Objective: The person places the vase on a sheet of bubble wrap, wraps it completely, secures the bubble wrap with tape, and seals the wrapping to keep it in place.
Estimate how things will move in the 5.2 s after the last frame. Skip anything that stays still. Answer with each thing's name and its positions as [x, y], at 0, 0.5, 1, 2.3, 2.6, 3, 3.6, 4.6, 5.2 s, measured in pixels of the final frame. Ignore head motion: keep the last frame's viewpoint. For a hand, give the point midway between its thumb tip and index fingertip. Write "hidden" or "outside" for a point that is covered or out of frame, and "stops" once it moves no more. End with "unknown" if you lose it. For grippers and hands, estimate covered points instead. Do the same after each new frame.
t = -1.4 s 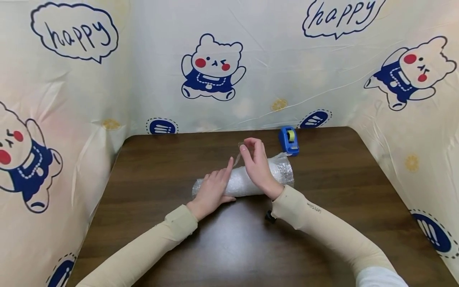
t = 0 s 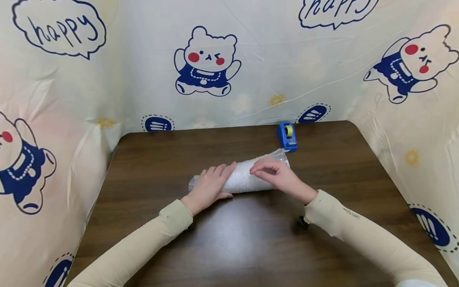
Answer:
right hand: [247, 174] [250, 172] [248, 173] [248, 172] [252, 179] [253, 186] [254, 189] [261, 188] [250, 186]

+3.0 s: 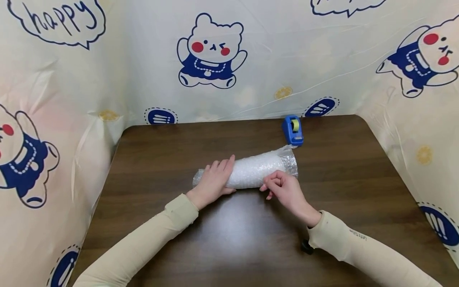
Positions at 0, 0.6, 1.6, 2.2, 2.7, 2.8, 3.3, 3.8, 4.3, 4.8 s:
left hand: [228, 174] [230, 174] [229, 173] [233, 177] [231, 173] [231, 174] [232, 171] [224, 168] [215, 179] [211, 181]
right hand: [257, 182] [258, 185] [266, 184] [255, 182] [261, 184] [263, 186] [268, 175] [269, 172] [271, 174] [271, 176]

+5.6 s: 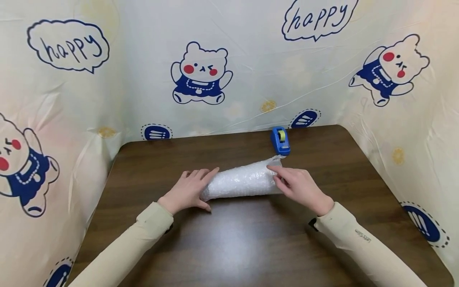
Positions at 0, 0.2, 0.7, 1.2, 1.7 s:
left hand: [208, 189] [212, 186] [209, 180] [209, 188] [209, 187]
right hand: [265, 175] [269, 170] [276, 168] [274, 172] [264, 178]

